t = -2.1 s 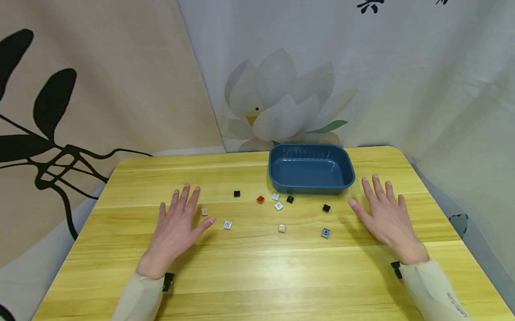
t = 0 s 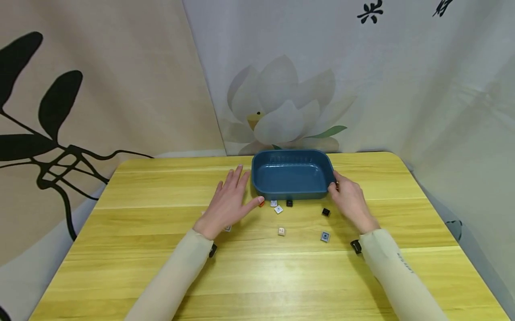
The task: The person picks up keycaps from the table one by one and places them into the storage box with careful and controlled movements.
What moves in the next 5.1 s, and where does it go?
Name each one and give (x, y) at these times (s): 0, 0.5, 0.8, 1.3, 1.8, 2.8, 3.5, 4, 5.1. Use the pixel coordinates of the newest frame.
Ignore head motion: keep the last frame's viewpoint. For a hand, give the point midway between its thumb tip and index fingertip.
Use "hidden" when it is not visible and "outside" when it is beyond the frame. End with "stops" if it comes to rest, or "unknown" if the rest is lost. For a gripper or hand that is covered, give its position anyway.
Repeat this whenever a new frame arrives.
black keycap: (326, 212) (326, 212) (326, 212) (326, 212) (326, 212) (328, 211) (317, 198) (306, 184) (293, 175)
left hand: (251, 184) (259, 176) stops
right hand: (329, 176) (324, 176) (327, 175) (328, 194) (318, 214) (320, 212) (308, 199) (297, 186) (284, 176)

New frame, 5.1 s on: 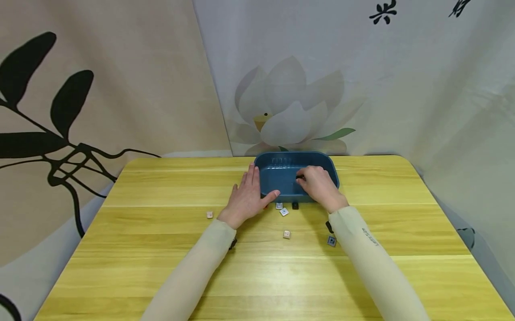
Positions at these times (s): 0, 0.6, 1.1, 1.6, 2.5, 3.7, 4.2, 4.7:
right hand: (291, 178) (289, 179) (292, 174) (297, 181) (310, 217) (319, 243) stops

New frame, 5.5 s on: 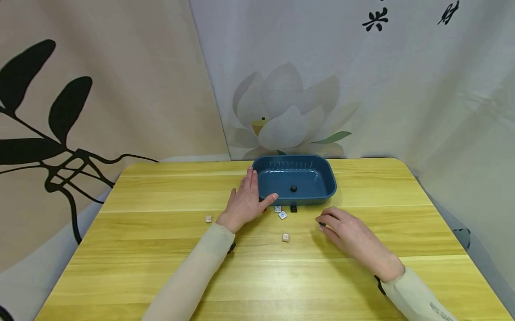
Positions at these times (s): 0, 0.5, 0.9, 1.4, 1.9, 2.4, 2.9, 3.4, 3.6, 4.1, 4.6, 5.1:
gray keycap: (322, 224) (317, 207) (311, 191) (306, 180) (304, 182) (301, 186) stops
right hand: (313, 224) (308, 209) (303, 193) (297, 182) (296, 185) (294, 188) (293, 186) (295, 180) (294, 184) (289, 197) (280, 221) (275, 247)

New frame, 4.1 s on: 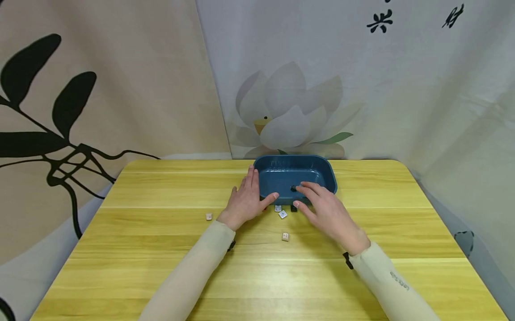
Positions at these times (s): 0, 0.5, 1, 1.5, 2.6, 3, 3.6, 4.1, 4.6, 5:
beige keycap: (286, 236) (286, 236) hidden hidden (285, 241) (288, 236) (296, 220) (301, 207) (305, 191) (306, 180)
right hand: (290, 196) (281, 220) (275, 245) (273, 243) (280, 245) (282, 239) (290, 223) (295, 211) (298, 194) (299, 184)

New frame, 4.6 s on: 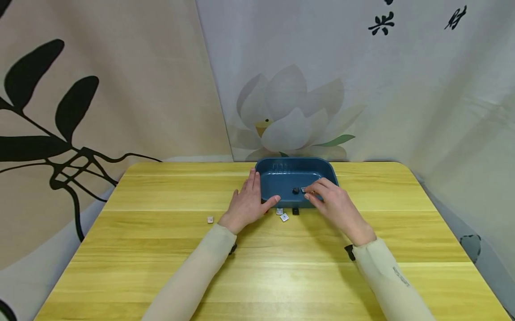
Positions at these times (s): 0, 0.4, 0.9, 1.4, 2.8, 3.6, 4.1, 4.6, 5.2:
beige keycap: (307, 193) (307, 183) (303, 174) (298, 176) (299, 186) stops
right hand: (300, 197) (300, 187) (294, 178) (291, 177) (299, 177) (295, 200) (284, 217) (276, 222) (274, 226)

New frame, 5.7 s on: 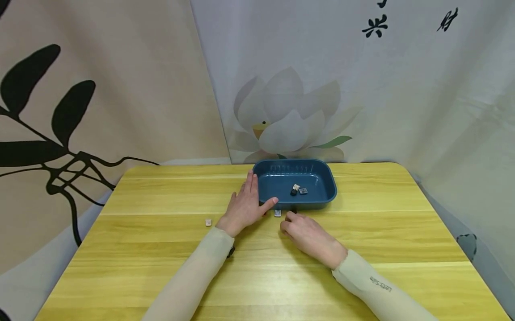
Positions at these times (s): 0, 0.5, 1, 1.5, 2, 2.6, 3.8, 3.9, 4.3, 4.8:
white keycap: (284, 229) (291, 228) (298, 219) (307, 199) (308, 187) (299, 189) (299, 197) stops
right hand: (279, 232) (286, 230) (292, 222) (299, 204) (298, 189) (292, 189) (312, 185) (315, 185) (318, 189) (318, 190)

